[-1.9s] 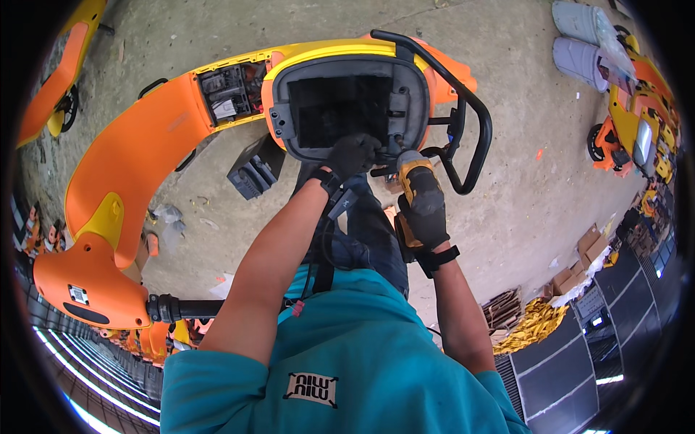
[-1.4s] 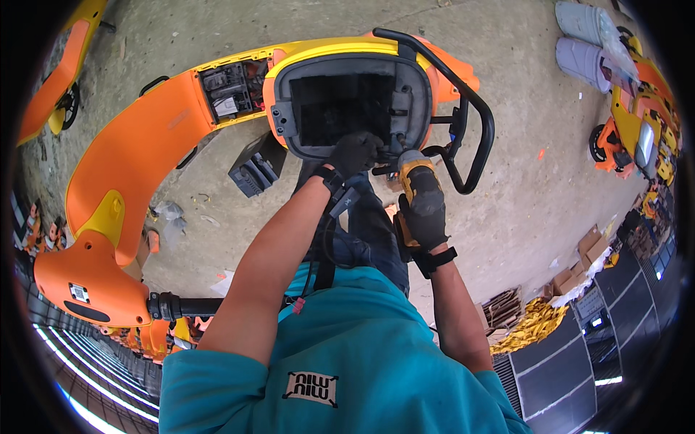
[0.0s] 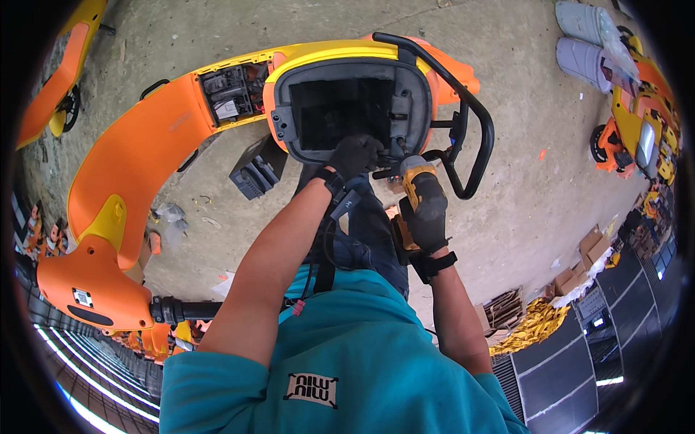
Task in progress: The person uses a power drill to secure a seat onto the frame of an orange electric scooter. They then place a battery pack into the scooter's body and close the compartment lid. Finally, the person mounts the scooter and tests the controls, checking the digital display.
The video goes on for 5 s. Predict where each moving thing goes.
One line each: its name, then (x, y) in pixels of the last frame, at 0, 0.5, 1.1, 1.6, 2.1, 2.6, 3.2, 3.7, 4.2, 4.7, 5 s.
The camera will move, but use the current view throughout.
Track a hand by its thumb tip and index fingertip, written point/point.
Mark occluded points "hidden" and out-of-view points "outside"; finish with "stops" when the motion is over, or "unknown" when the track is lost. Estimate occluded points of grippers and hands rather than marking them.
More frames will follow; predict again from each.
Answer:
yellow and black cordless impact drill: (421, 190) (417, 191) (413, 189) (406, 187) (424, 185) (426, 185) (424, 185) (418, 188) (422, 185) stops
left hand: (374, 147)/(382, 147) (374, 147)/(381, 148) (344, 67)/(341, 54) (338, 68)/(333, 60) (298, 57)/(277, 55) (308, 120)/(273, 116) (295, 103)/(268, 101) (298, 104)/(273, 102) stops

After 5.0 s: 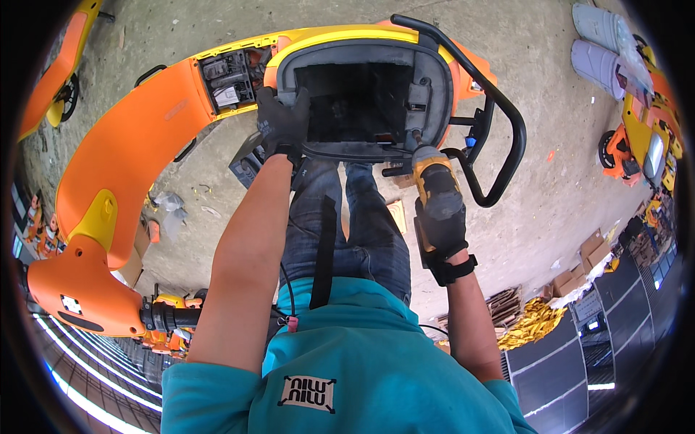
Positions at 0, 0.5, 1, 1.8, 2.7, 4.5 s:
left hand: (304, 91)/(275, 92) (303, 90)/(277, 91) (305, 91)/(275, 88) (281, 90)/(264, 89) (416, 117)/(409, 126) (417, 125)/(412, 133)

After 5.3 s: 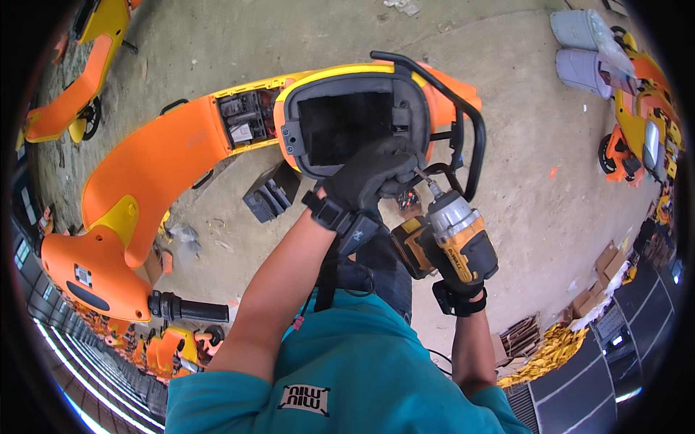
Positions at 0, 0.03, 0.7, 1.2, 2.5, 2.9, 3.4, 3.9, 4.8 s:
yellow and black cordless impact drill: (457, 235) (461, 238) (482, 327) (477, 344) (469, 312) (463, 301) (460, 312) (445, 282) (433, 159)
left hand: (414, 155)/(422, 161) (415, 159)/(422, 166) (437, 336)/(438, 324) (418, 353)/(463, 328) (432, 310)/(445, 284) (425, 308)/(435, 283) (424, 311)/(422, 297) (398, 211)/(413, 215) (406, 130)/(408, 126)
right hand: (425, 250)/(434, 228) (428, 252)/(437, 229) (453, 329)/(452, 315) (449, 343)/(444, 338) (443, 316)/(440, 303) (438, 311)/(442, 292) (449, 313)/(442, 297) (427, 294)/(428, 286) (409, 175)/(417, 152)

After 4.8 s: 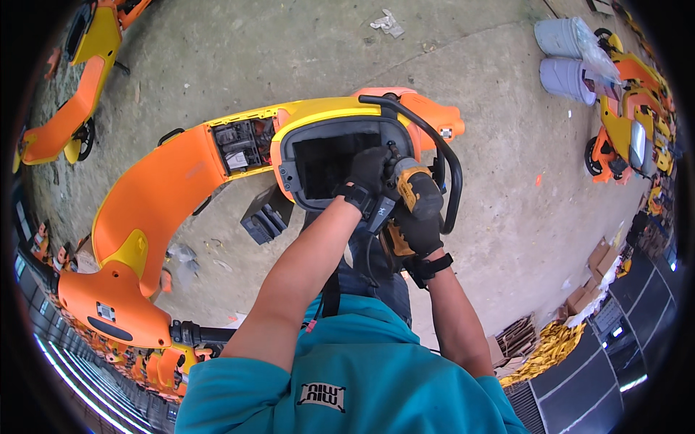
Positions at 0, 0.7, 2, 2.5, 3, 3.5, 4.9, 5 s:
yellow and black cordless impact drill: (417, 191) (414, 179) (409, 182) (406, 177) (407, 177) (408, 182) (417, 245) (420, 253)
left hand: (391, 164)/(393, 160) (292, 114)/(288, 110) (292, 117)/(286, 120) (290, 121)/(287, 123) (290, 120)/(282, 113) (303, 117)/(298, 115) (421, 177)/(426, 187) (430, 194)/(432, 204)
right hand: (395, 207)/(402, 185) (398, 200)/(401, 187) (395, 205)/(401, 190) (397, 201)/(400, 184) (396, 203)/(399, 184) (400, 206)/(401, 188) (394, 256)/(400, 237) (403, 259)/(405, 240)

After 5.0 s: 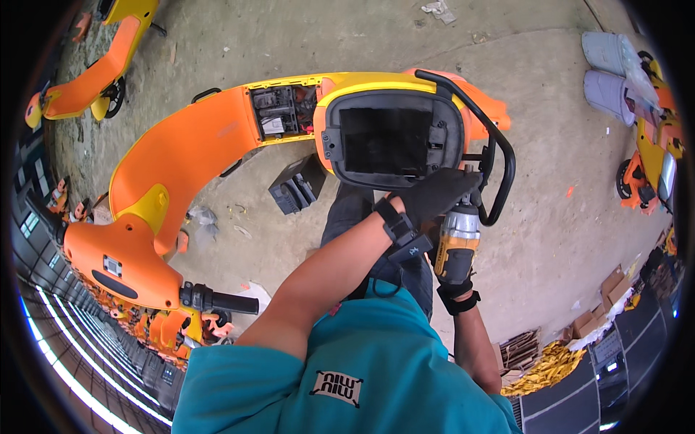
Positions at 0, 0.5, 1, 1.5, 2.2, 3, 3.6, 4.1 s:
yellow and black cordless impact drill: (456, 243) (438, 289) (403, 280) (393, 220) (409, 178) (403, 177) (411, 180) (411, 180)
grey scooter seat with silver wrap: hidden hidden hidden (333, 286) (333, 286) (333, 286) (328, 288) (342, 310)
left hand: (481, 180)/(480, 192) (459, 257)/(457, 266) (396, 273)/(402, 276) (369, 236)/(372, 235) (362, 249)/(370, 248) (364, 277)/(368, 273) (339, 304)/(350, 300) (338, 323)/(349, 313)
right hand: (435, 247)/(441, 227) (426, 324)/(429, 297) (398, 312)/(416, 277) (388, 242)/(396, 222) (411, 196)/(410, 179) (404, 181)/(406, 164) (328, 264)/(333, 255) (359, 311)/(350, 306)

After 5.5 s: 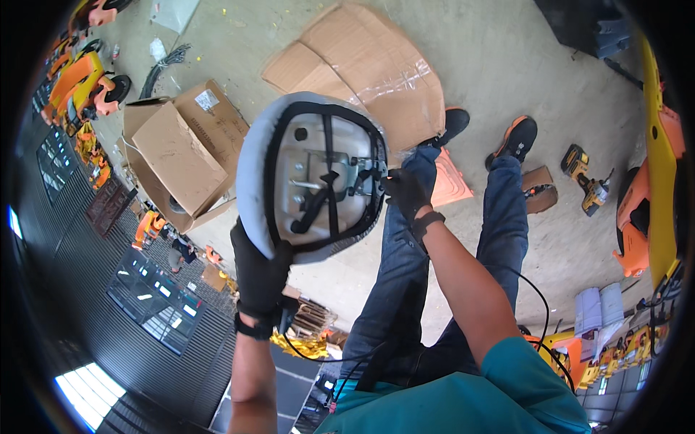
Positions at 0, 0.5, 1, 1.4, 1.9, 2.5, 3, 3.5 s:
grey scooter seat with silver wrap: (312, 177) (504, 426) hidden hidden hidden hidden hidden hidden
left hand: (282, 247)/(257, 217) outside unknown
right hand: (380, 178)/(383, 176) (498, 218)/(496, 200) (566, 334)/(572, 320) (589, 347)/(598, 331) unknown

